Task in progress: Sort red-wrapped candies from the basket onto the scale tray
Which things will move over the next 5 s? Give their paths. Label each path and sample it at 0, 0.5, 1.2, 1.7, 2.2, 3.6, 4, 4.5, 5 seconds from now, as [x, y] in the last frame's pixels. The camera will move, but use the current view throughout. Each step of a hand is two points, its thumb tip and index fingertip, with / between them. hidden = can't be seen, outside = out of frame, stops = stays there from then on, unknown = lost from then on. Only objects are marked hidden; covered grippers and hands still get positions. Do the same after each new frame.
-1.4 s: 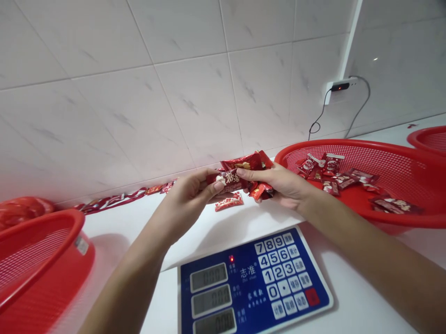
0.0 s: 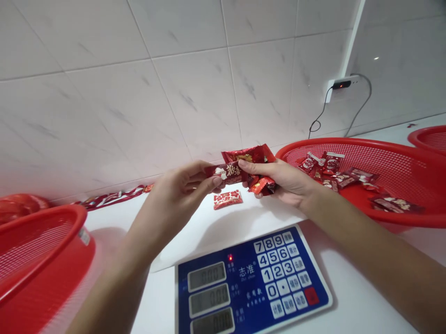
bunch of red-wrapped candies: [258, 173] [258, 169] [266, 163] [263, 166] [260, 170] [256, 180] stops
dark red candy with white label: [225, 172] [231, 174] [218, 172] [216, 171] [227, 211] stops
dark red candy with gold emblem: [243, 157] [244, 154] [260, 140] [254, 144] [250, 147] [226, 179] [225, 176] [228, 171] [226, 178]
small orange-red candy: [260, 186] [258, 179] [267, 170] [263, 174] [262, 178] [259, 198] [261, 195] [261, 197] [261, 199]
left hand: [226, 176]/[223, 177] [233, 192]/[230, 181] [220, 174]/[213, 168] [217, 173]/[212, 168] [221, 177]/[218, 172] [230, 178]/[222, 188] [228, 175]/[221, 185] [215, 169]/[226, 178] [234, 183]/[225, 184]
right hand: [230, 169]/[236, 164] [233, 171]/[242, 162] [244, 146]/[254, 151] [241, 149]/[249, 155] [237, 150]/[246, 157] [226, 163]/[234, 176] [228, 166]/[233, 171] [232, 158]/[234, 174] [227, 169]/[236, 176]

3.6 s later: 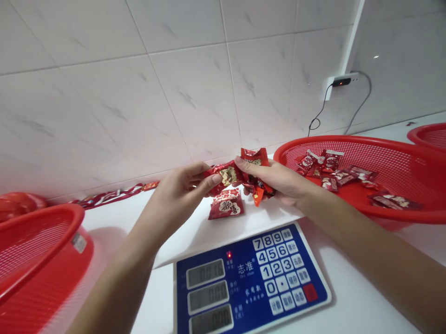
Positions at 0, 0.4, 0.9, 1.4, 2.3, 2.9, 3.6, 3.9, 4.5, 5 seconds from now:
bunch of red-wrapped candies: [255, 176] [257, 175] [257, 175] [256, 177] [259, 176] [259, 175] [253, 194] [261, 169] [258, 173] [261, 168]
dark red candy with gold emblem: [225, 175] [223, 173] [226, 167] [225, 175] [214, 179] [214, 184] [215, 191] [215, 191] [215, 191] hidden
small red candy with picture: [254, 156] [257, 155] [260, 153] [256, 157] [259, 157] [260, 156] [233, 174] [210, 166] [225, 175] [236, 221]
small orange-red candy: [259, 195] [260, 192] [260, 194] [260, 196] [262, 193] [263, 192] [264, 208] [260, 184] [257, 192] [255, 183]
left hand: [229, 175]/[221, 186] [226, 172]/[220, 182] [213, 166]/[225, 175] [233, 180]/[224, 181] [207, 180]/[210, 181] unknown
right hand: [225, 160]/[233, 173] [226, 162]/[232, 168] [231, 154]/[233, 171] [226, 166]/[235, 173] [235, 163]/[232, 171] [234, 162]/[230, 172] [231, 191]/[231, 193] [230, 162]/[239, 161] [231, 172]/[232, 160] [237, 159]/[239, 154]

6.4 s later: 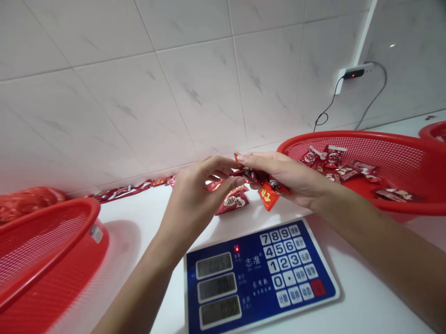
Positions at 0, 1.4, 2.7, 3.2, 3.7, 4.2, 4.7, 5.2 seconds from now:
bunch of red-wrapped candies: [262, 182] [258, 179] [268, 161] [266, 162] [264, 167] [263, 176] [262, 175] [269, 173]
small red and black candy: [242, 173] [242, 171] [220, 175] [229, 186] [240, 193] stops
small orange-red candy: [268, 196] [261, 194] [270, 186] [269, 187] [270, 192] [273, 201] [272, 199] [272, 188]
red candy with gold flowers: hidden [243, 161] [261, 144] [259, 146] [252, 149] [246, 160] [245, 159] [252, 147]
red candy with black and white print: hidden [273, 186] [282, 174] [280, 177] [283, 179] [282, 187] [280, 187] [281, 179]
left hand: [242, 176]/[244, 171] [235, 168]/[240, 169] [228, 175]/[227, 175] [228, 173]/[222, 190] [240, 164]/[239, 154] [246, 173]/[251, 156] [242, 174]/[244, 159] [204, 196]/[213, 200]
right hand: [227, 162]/[241, 173] [228, 153]/[237, 165] [243, 137]/[247, 145] [240, 137]/[244, 146] [240, 128]/[244, 151] [228, 148]/[235, 165] [227, 148]/[235, 162] [243, 150]/[243, 151]

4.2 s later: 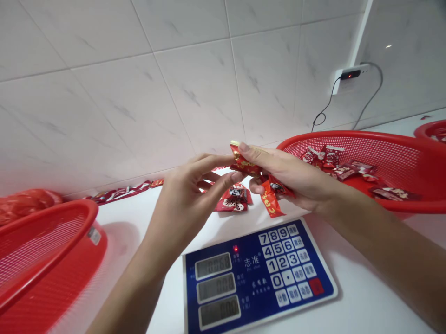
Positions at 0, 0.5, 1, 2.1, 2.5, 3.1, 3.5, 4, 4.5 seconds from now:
bunch of red-wrapped candies: [261, 176] [260, 176] [267, 173] [266, 176] [267, 175] [272, 162] [267, 166] [265, 163] [275, 148]
small red candy with picture: hidden hidden [210, 195] [230, 170] [230, 171] hidden hidden hidden [205, 198]
small orange-red candy: [271, 201] [270, 199] [270, 188] [270, 194] [270, 191] [268, 181] [262, 179] [229, 162] [210, 165]
red candy with gold flowers: [244, 161] [244, 160] [250, 148] [255, 158] [258, 156] [263, 145] [254, 153] [256, 153] [265, 138]
red candy with black and white print: [279, 187] [278, 187] [279, 179] [283, 191] [282, 188] [286, 169] [278, 179] [274, 176] [292, 163]
left hand: [244, 173]/[249, 157] [241, 174]/[243, 160] [203, 197]/[212, 201] [243, 175]/[235, 167] [235, 173]/[232, 171] [240, 168]/[233, 163] [270, 187]/[263, 173] [226, 164]/[231, 158] [203, 168]/[206, 167]
right hand: [226, 149]/[234, 165] [226, 149]/[233, 163] [241, 150]/[241, 152] [226, 163]/[240, 168] [227, 160]/[239, 167] [245, 127]/[245, 136] [238, 131]/[240, 143] [237, 134]/[248, 145] [247, 120]/[251, 137]

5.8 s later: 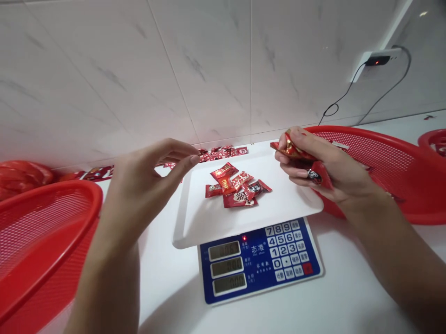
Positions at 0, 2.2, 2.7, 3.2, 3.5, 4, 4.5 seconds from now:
red candy with gold flowers: [291, 149] [251, 176] [235, 189] [239, 170] [242, 177] [242, 180] [242, 183]
red candy with black and white print: [318, 175] [273, 197] [268, 204] stops
right hand: [283, 130]/[285, 151] [245, 169]/[238, 156] [233, 180]/[228, 168] [244, 160]/[239, 162] [248, 172]/[250, 173] [248, 176]/[250, 180] [246, 175]/[249, 183]

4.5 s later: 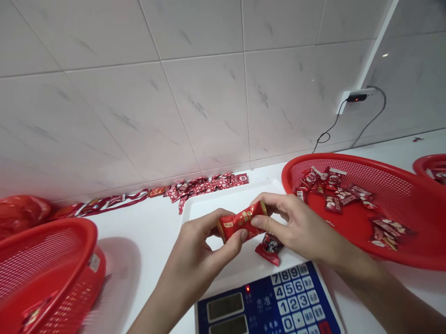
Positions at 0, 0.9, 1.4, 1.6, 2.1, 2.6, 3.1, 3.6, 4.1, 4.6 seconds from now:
red candy with gold flowers: [243, 223] [240, 224] [243, 223] [244, 225] [241, 229] [243, 232] [238, 216] stops
red candy with black and white print: [270, 247] [270, 247] [270, 247] [270, 247] [270, 247] [270, 247] [270, 242] [245, 233] [253, 242] [252, 236]
left hand: [244, 228]/[241, 241] [244, 217]/[238, 235] [238, 212]/[238, 230] [239, 213]/[239, 232] [232, 214]/[232, 233] [245, 234]/[244, 235] [227, 213]/[226, 206] [248, 236]/[249, 238] [248, 241]/[249, 240] [244, 233]/[243, 251]
right hand: [247, 217]/[251, 225] [241, 222]/[252, 219] [243, 216]/[249, 218] [240, 226]/[241, 218] [238, 220]/[245, 223] [242, 217]/[238, 222] [281, 253]/[267, 237] [248, 250]/[248, 230] [251, 239]/[254, 237] [250, 233]/[252, 231]

